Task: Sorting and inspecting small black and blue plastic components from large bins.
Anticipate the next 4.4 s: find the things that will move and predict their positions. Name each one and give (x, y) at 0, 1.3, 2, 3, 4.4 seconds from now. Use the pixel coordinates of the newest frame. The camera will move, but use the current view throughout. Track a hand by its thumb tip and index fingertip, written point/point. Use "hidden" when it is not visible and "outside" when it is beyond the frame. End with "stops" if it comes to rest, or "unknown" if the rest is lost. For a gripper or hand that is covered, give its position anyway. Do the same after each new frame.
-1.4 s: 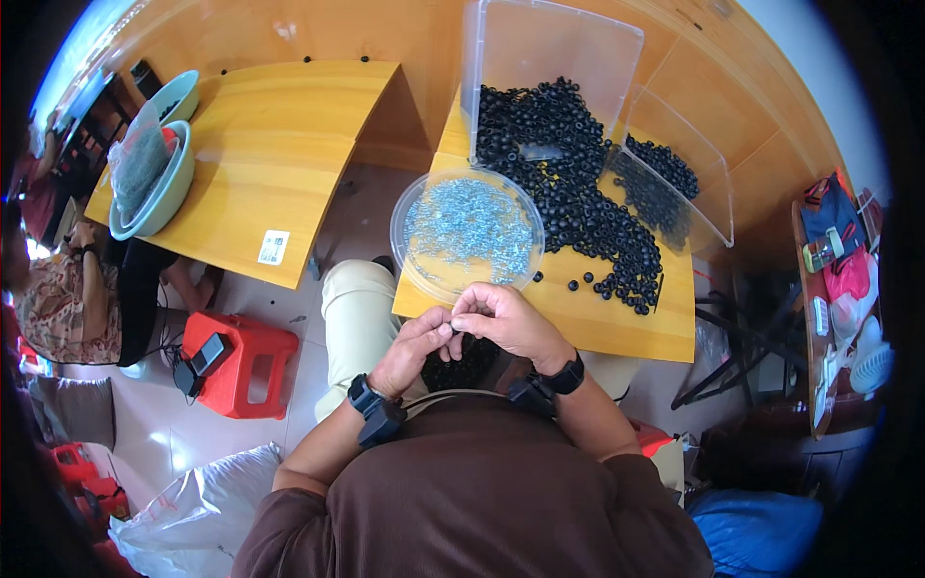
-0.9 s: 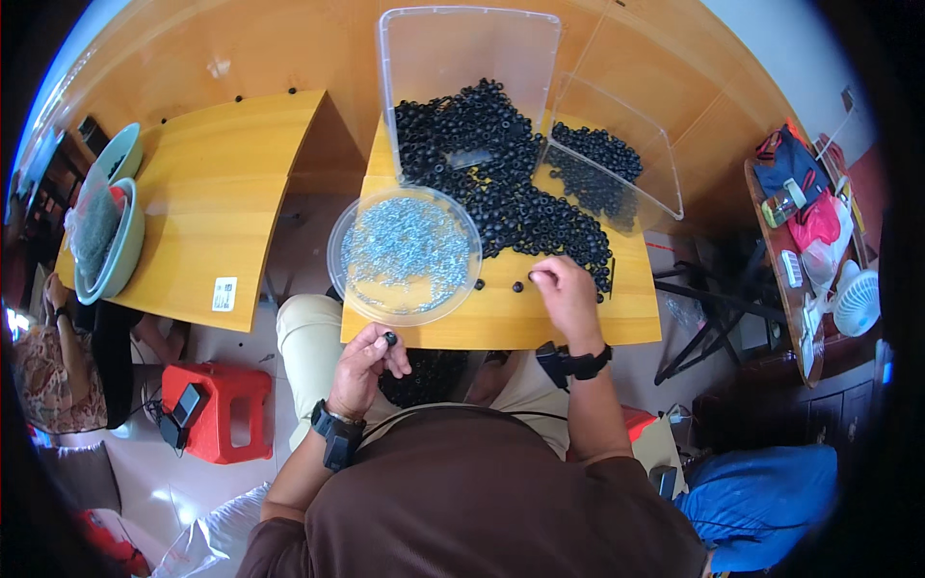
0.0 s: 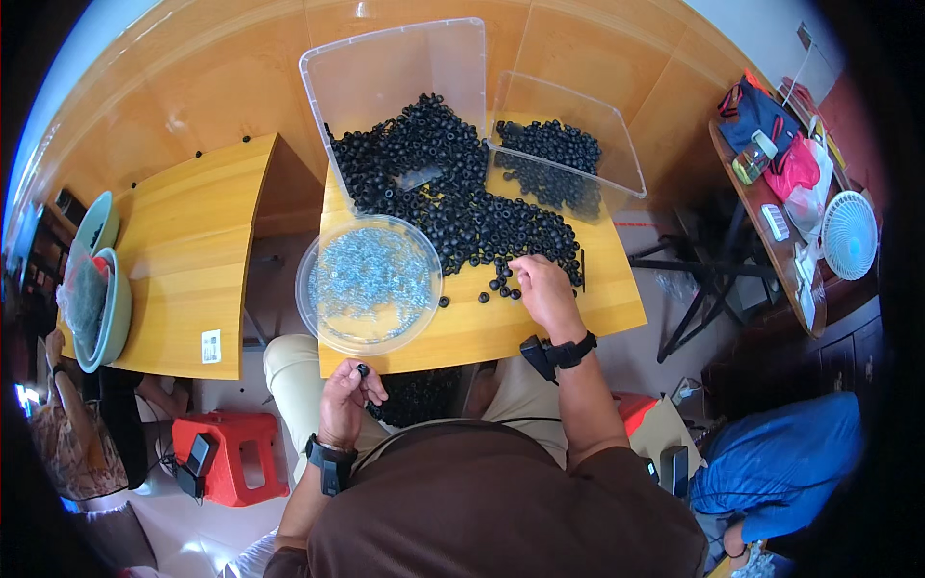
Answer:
black plastic cap: (363, 370) (363, 371) (362, 371) (392, 365) (413, 388)
few loose black caps: (484, 296) (444, 327) hidden hidden hidden
small black plastic insert: hidden hidden hidden (429, 344) (423, 375)
left hand: (353, 369)/(368, 374) (354, 371)/(368, 375) (353, 371)/(366, 375) (380, 366)/(399, 364) (403, 389)/(423, 387)
right hand: (523, 274)/(515, 266) (441, 333)/(446, 317) (484, 304)/(482, 297) (433, 345)/(427, 335) (430, 370)/(425, 371)

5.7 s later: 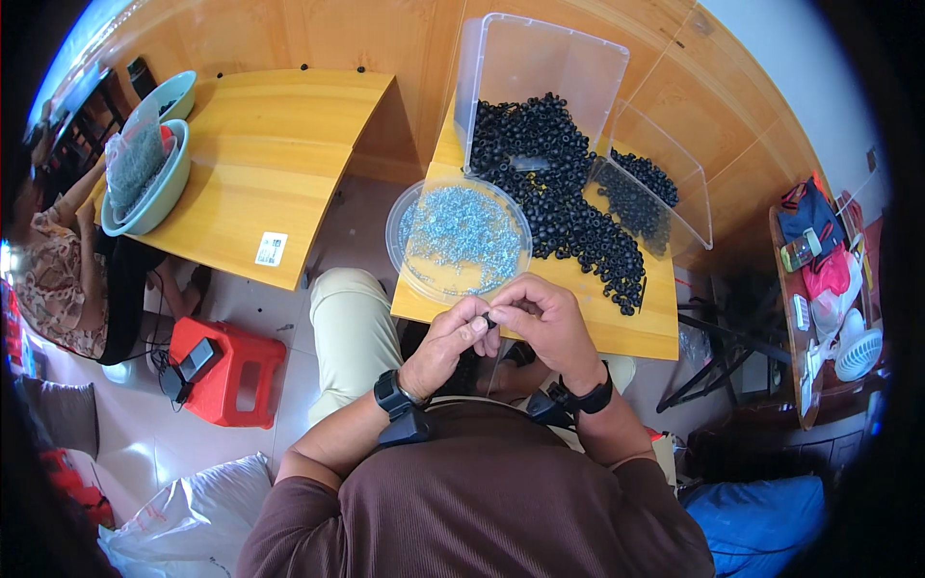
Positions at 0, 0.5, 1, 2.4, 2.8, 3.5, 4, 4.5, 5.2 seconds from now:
black plastic cap: (487, 319) (494, 306) (509, 311) (511, 318) (513, 323) (509, 319) (510, 325) (513, 323) (514, 331)
left hand: (482, 318)/(497, 323) (486, 305)/(500, 310) (497, 310)/(508, 317) (500, 313)/(512, 321) unknown
right hand: (496, 313)/(496, 307) (499, 324)/(503, 293) (507, 320)/(519, 296) (509, 329)/(523, 301) (527, 317)/(524, 310) (506, 331)/(523, 308) (503, 334)/(517, 309) (514, 329)/(523, 305) (513, 338)/(522, 313)

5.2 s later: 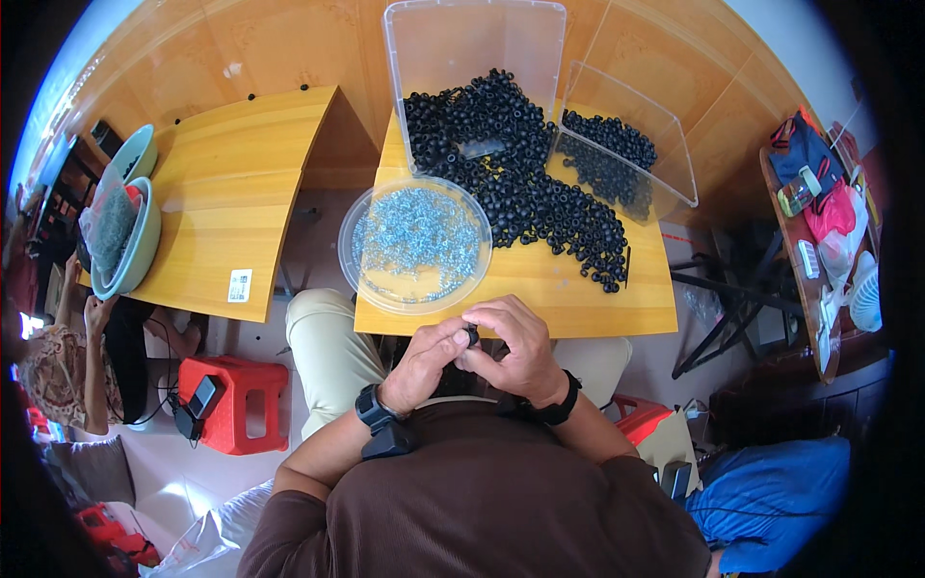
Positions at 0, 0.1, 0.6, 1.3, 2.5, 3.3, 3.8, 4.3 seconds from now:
black plastic cap: (471, 335) (469, 334) (469, 327) (465, 328) (476, 319) (460, 332) (668, 140) hidden
left hand: (462, 330)/(479, 343) (461, 331)/(477, 343) (467, 327)/(477, 328) (455, 318)/(474, 329) (469, 319)/(477, 335) (449, 325)/(466, 338) (440, 325)/(454, 340) (440, 323)/(453, 340)
right hand: (473, 342)/(474, 316) (471, 343)/(471, 317) (472, 334)/(469, 310) (467, 337)/(473, 312) (478, 334)/(481, 313) (459, 337)/(463, 319) (654, 146)/(674, 130) (591, 140)/(592, 133)

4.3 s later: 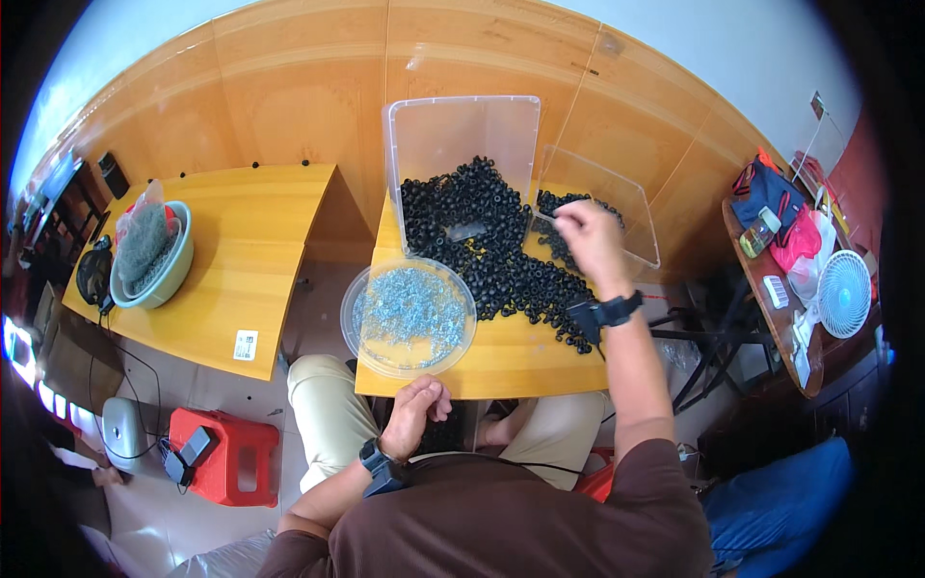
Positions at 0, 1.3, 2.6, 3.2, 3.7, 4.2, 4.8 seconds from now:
black plastic cap: hidden hidden (453, 391) (422, 382) (414, 386) (413, 384) (421, 382)
right hand: (563, 221)/(564, 215) (498, 259)/(501, 255) (455, 398)/(454, 380) (462, 360)/(460, 350) (442, 341)/(444, 340) (421, 344)/(419, 344) (435, 334)/(432, 330)

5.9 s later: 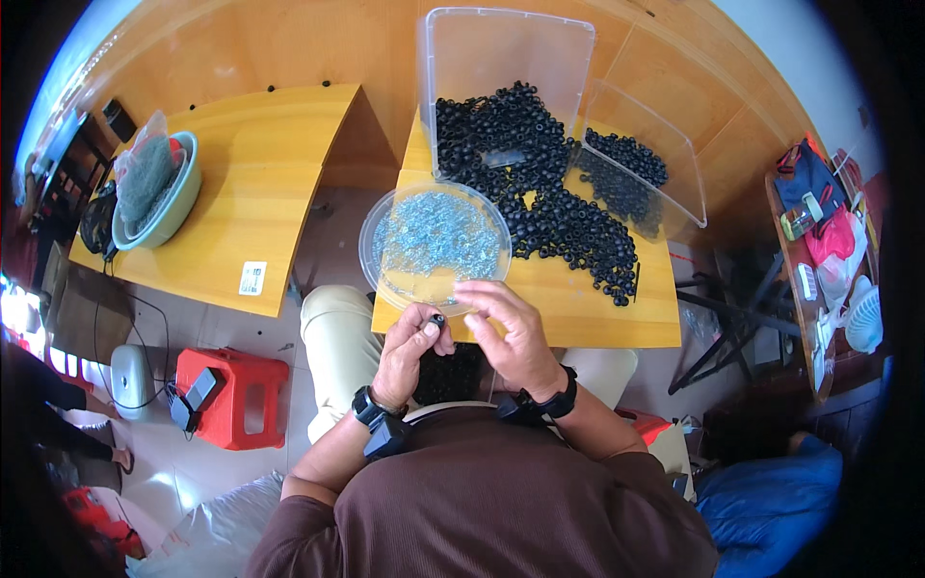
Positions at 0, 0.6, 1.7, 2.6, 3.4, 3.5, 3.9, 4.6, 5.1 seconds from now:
black plastic cap: (437, 321) hidden (450, 340) (478, 336) (480, 331) (481, 331) (480, 321) (488, 328) (492, 340)
small bluish metal spring: (437, 318) (439, 328) (451, 337) (478, 335) hidden hidden hidden hidden hidden
small black plastic insert: hidden hidden (580, 281) (487, 316) (490, 318) (487, 321) (483, 316) hidden hidden
left hand: (432, 323)/(442, 324) (438, 329)/(450, 329) (444, 339)/(454, 341) (473, 339)/(484, 335) unknown
right hand: (475, 315)/(461, 296) (453, 342)/(451, 323) (575, 282)/(582, 285) (498, 318)/(488, 309) (500, 320)/(495, 313) (496, 320)/(494, 315) (489, 329)/(490, 313) (489, 335)/(497, 313) (492, 346)/(504, 327)

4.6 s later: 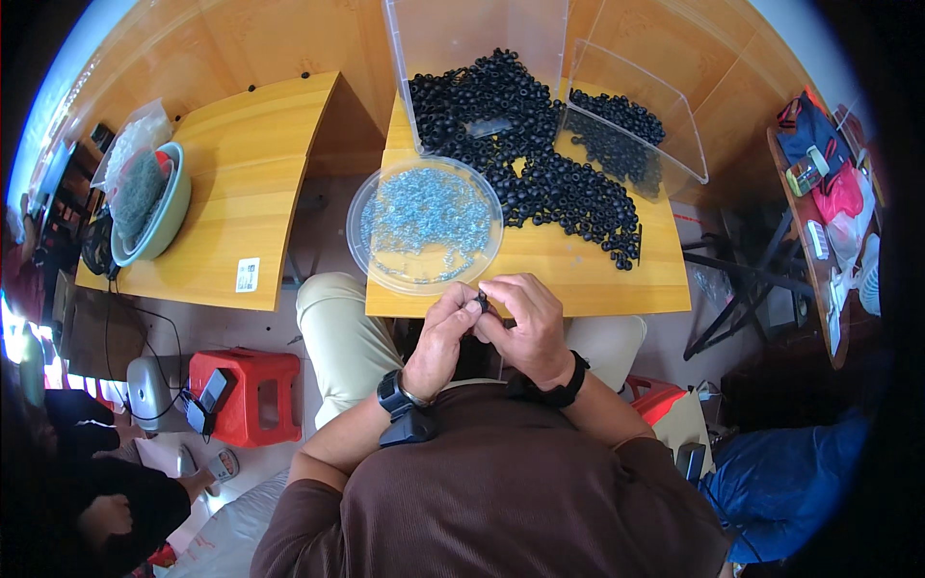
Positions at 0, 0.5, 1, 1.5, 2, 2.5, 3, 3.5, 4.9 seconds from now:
black plastic cap: (481, 302) (486, 315) (475, 308) (642, 94) hidden hidden hidden hidden hidden
black plastic cap: hidden hidden hidden hidden hidden hidden (544, 149) (489, 293) (459, 301)
left hand: (472, 301)/(486, 306) (473, 309)/(488, 332) (459, 304)/(479, 326) (448, 300)/(468, 305) (466, 298)/(482, 305) (476, 296)/(491, 306) (481, 296)/(496, 304) (474, 298)/(491, 295) (451, 298)/(461, 304)
right hand: (482, 310)/(487, 286) (487, 321)/(495, 301) (481, 312)/(486, 297) (647, 95)/(655, 77) (509, 180)/(505, 174) (521, 175)/(518, 163) (542, 154)/(540, 143) (492, 302)/(488, 267) (514, 225)/(516, 224)

